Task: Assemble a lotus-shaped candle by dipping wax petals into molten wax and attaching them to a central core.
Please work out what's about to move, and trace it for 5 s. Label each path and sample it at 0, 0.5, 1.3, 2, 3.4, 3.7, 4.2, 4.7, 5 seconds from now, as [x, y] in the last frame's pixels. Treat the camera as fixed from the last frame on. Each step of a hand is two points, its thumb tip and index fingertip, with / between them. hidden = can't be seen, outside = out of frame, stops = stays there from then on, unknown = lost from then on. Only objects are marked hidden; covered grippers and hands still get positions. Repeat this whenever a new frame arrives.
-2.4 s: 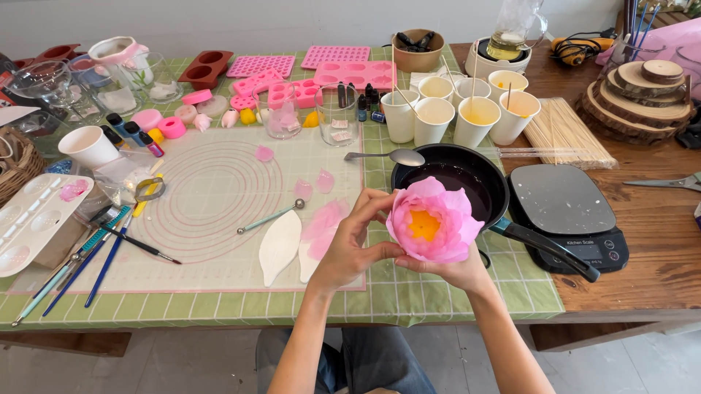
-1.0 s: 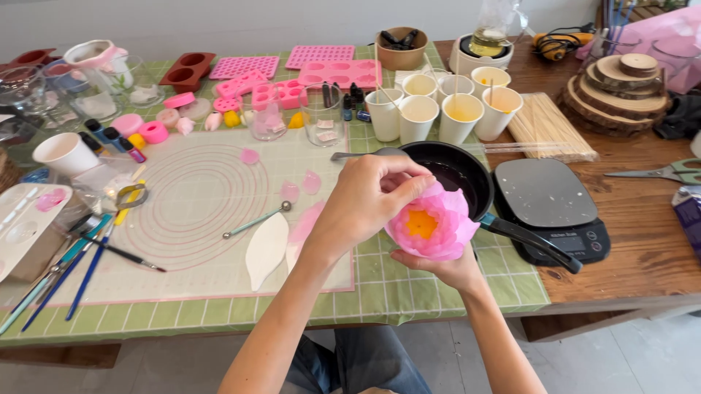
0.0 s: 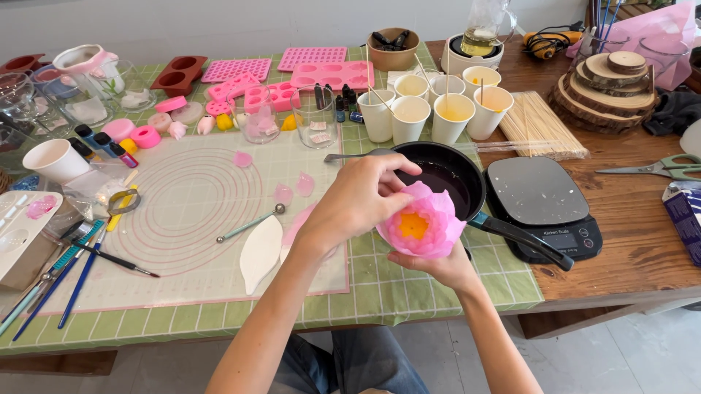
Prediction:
pink wax lotus flower: [422, 221] [410, 207] [396, 243] [418, 248] [392, 217] [396, 217] [404, 217] stops
left hand: [414, 197]/[417, 173] [403, 185]/[407, 158] [398, 286]/[383, 206] [398, 300]/[381, 211] [386, 266]/[336, 177] [388, 268]/[337, 177] [394, 270]/[340, 177] [405, 265]/[340, 173] [404, 262]/[338, 169]
right hand: [395, 259]/[404, 207] [382, 245]/[392, 197] [376, 276]/[397, 208] [379, 278]/[411, 203] [402, 258]/[399, 214] [402, 258]/[405, 215] [405, 259]/[408, 226] stops

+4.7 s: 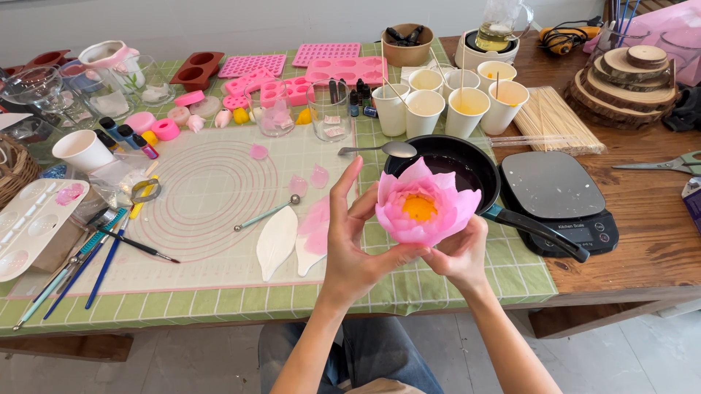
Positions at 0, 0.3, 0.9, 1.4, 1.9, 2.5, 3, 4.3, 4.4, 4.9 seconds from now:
pink wax lotus flower: [424, 205] [423, 203] [422, 201] [422, 201] [424, 202] [423, 238] [409, 234] [359, 168] [359, 163] [370, 154]
left hand: [424, 250]/[361, 160] [423, 247]/[358, 156] [421, 246]/[357, 154] [420, 245]/[357, 153] [421, 246]/[359, 155] [398, 299]/[357, 184] [416, 296]/[420, 262] [359, 194]/[327, 128] [328, 176]/[310, 123] [374, 204]/[351, 167]
right hand: [420, 245]/[424, 217] [420, 245]/[423, 213] [419, 251]/[424, 209] [421, 250]/[426, 208] [421, 244]/[425, 211] [391, 276]/[396, 210] [382, 238]/[400, 202] [334, 191]/[344, 156] [331, 195]/[343, 161] [352, 185]/[370, 151]

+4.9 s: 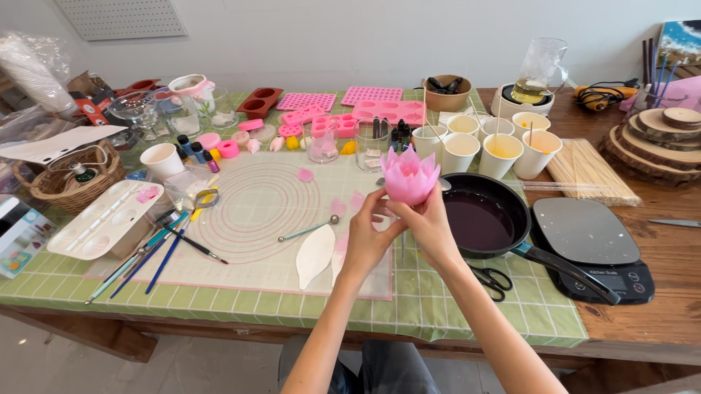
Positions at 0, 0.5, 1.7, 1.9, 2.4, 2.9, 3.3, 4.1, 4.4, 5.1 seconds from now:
pink wax lotus flower: [410, 177] [415, 197] [417, 207] [417, 208] [420, 207] [417, 205] [416, 204] [385, 191] [340, 183] [339, 189]
left hand: [410, 222]/[391, 188] [404, 226]/[398, 200] [405, 225]/[372, 191] [408, 229]/[370, 192] [409, 228]/[371, 191] [414, 229]/[364, 185] [407, 232]/[360, 184] [361, 212]/[334, 174] [318, 210]/[293, 173] [319, 214]/[300, 179]
right hand: [392, 202]/[410, 175] [392, 226]/[404, 194] [434, 217]/[402, 205] [432, 220]/[400, 209] [435, 219]/[404, 207] [428, 225]/[405, 206] [427, 224]/[402, 208] [396, 207]/[374, 187] [352, 199]/[322, 182] [346, 206]/[316, 185]

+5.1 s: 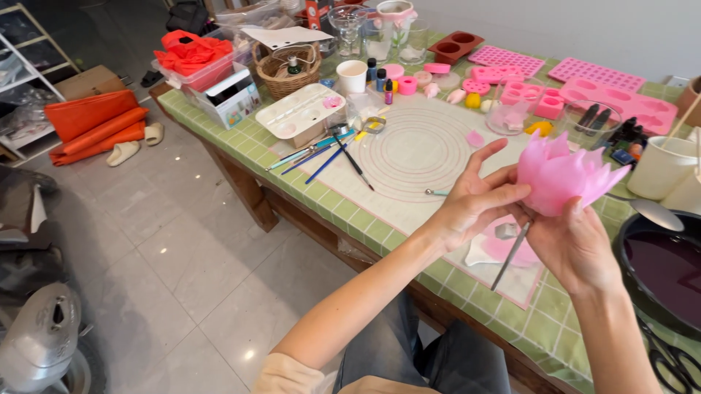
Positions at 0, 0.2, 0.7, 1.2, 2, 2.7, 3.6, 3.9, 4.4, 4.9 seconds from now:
pink wax lotus flower: [564, 176] [620, 190] [668, 243] [658, 271] [662, 271] [673, 266] [666, 281] [660, 282] [679, 298] [651, 288]
left hand: [517, 192]/[505, 143] [557, 203]/[556, 148] [630, 287]/[639, 213] [604, 292]/[637, 233] [586, 274]/[651, 220] [626, 296]/[644, 283] outside outside [663, 311]/[667, 222] [629, 274]/[638, 216]
right hand: [583, 203]/[535, 159] [627, 218]/[595, 171] [607, 268]/[669, 234] [593, 291]/[644, 250] [591, 276]/[651, 247] [594, 277]/[662, 248] [592, 287]/[636, 263] [599, 291]/[638, 267] [590, 290]/[674, 252] [592, 280]/[690, 255]

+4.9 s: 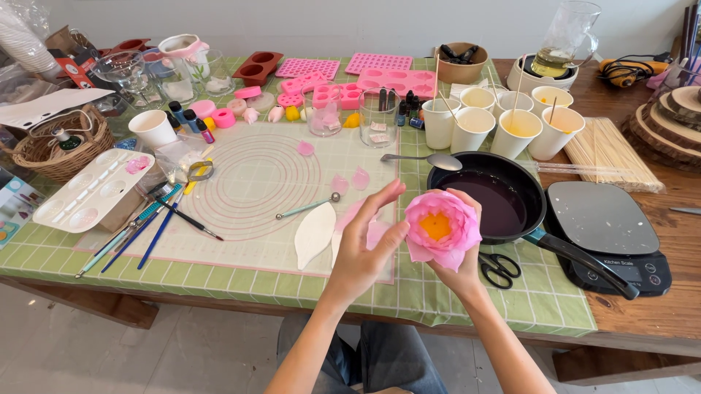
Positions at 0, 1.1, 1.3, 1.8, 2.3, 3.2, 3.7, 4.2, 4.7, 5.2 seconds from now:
pink wax lotus flower: [442, 228] [447, 193] [421, 172] [390, 131] [400, 169] [425, 166] [434, 156] [433, 153] [477, 197] [482, 253]
left hand: [412, 232]/[402, 182] [369, 199]/[366, 172] [321, 194]/[317, 178] [256, 198]/[254, 188] [254, 206]/[246, 199] [262, 212]/[254, 200] [265, 214]/[257, 202] [267, 216]/[261, 203] [324, 236]/[318, 219] [427, 297]/[417, 270]
right hand: [409, 240]/[450, 193] [411, 213]/[435, 179] [402, 213]/[390, 166] [381, 163]/[389, 111] [366, 178]/[406, 145] [390, 175]/[407, 163] [399, 168]/[411, 160] [400, 170]/[416, 154] [446, 209]/[450, 196] [445, 257]/[456, 245]

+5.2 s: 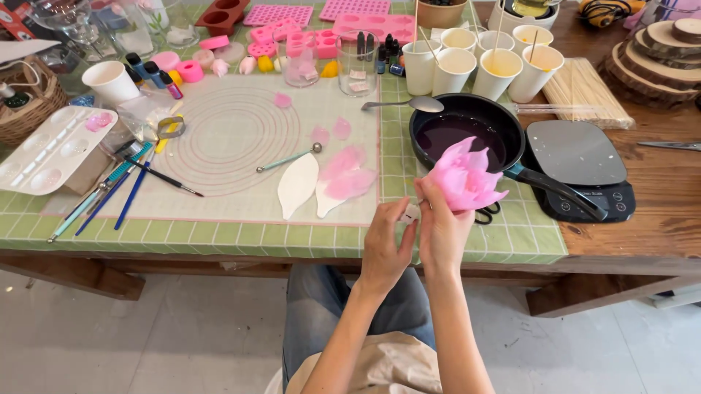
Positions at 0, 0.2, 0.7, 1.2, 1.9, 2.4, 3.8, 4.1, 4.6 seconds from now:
pink wax lotus flower: [466, 177] [461, 188] [459, 196] [453, 197] [450, 206] [456, 208] [468, 170] [474, 173] [478, 184]
left hand: [413, 225]/[404, 197] [408, 226]/[388, 198] [407, 222]/[384, 190] [402, 214]/[385, 179] [405, 217]/[405, 188] [413, 217]/[414, 186] [405, 198]/[416, 180] [409, 202]/[419, 185] [410, 207]/[422, 190]
right hand: [430, 184]/[440, 173] [420, 200]/[442, 176] [410, 214]/[428, 185] [406, 215]/[423, 189] [403, 221]/[430, 186] [403, 224]/[428, 188] [427, 209]/[433, 159] [430, 212]/[434, 159] [433, 224]/[436, 167]

